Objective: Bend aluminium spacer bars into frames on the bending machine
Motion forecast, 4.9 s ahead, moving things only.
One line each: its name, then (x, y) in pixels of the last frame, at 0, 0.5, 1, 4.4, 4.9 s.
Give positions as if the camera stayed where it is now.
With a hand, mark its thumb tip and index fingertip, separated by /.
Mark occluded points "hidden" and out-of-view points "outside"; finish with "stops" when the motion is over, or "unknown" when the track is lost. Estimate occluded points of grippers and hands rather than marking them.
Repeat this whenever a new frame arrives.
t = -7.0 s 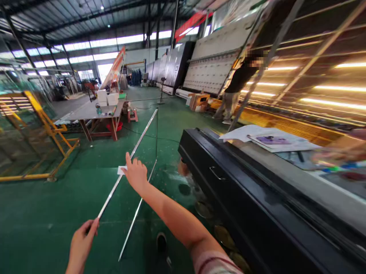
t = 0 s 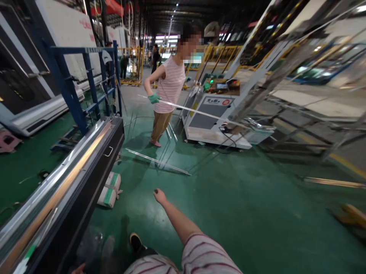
rectangular aluminium spacer frame: (197, 113) (197, 113) (164, 166) outside (16, 176)
right hand: (155, 193)/(154, 192) (190, 154)/(202, 146) (171, 188)/(174, 194) outside outside/(1, 203)

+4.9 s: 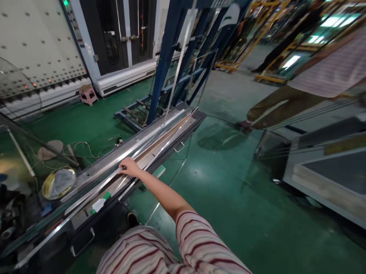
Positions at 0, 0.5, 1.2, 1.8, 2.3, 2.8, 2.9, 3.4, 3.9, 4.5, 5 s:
rectangular aluminium spacer frame: (140, 151) (122, 157) (63, 199) outside (9, 236) outside outside outside outside outside (75, 189)
right hand: (118, 172)/(120, 169) (139, 146)/(147, 141) (98, 176)/(108, 170) (12, 237)/(30, 228) (22, 219)/(40, 207) outside outside outside outside outside (110, 161)/(122, 154)

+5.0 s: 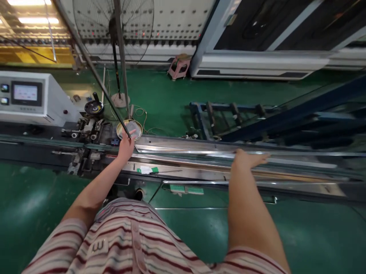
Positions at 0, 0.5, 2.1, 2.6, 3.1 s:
rectangular aluminium spacer frame: (194, 152) (155, 151) (154, 145) (96, 147) hidden
left hand: (133, 138)/(123, 124) (101, 133)/(96, 121) unknown
right hand: (235, 150)/(266, 156) (184, 153)/(192, 154) (161, 138)/(158, 141) (99, 142)/(98, 144) unknown

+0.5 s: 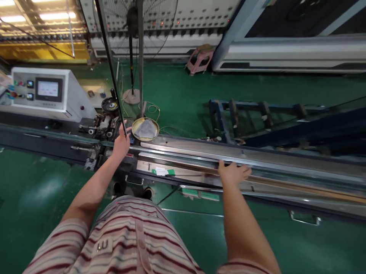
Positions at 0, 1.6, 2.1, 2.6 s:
rectangular aluminium spacer frame: (186, 158) (186, 150) (119, 147) hidden
right hand: (218, 161)/(227, 163) (197, 143)/(193, 147) (123, 143)/(121, 145) unknown

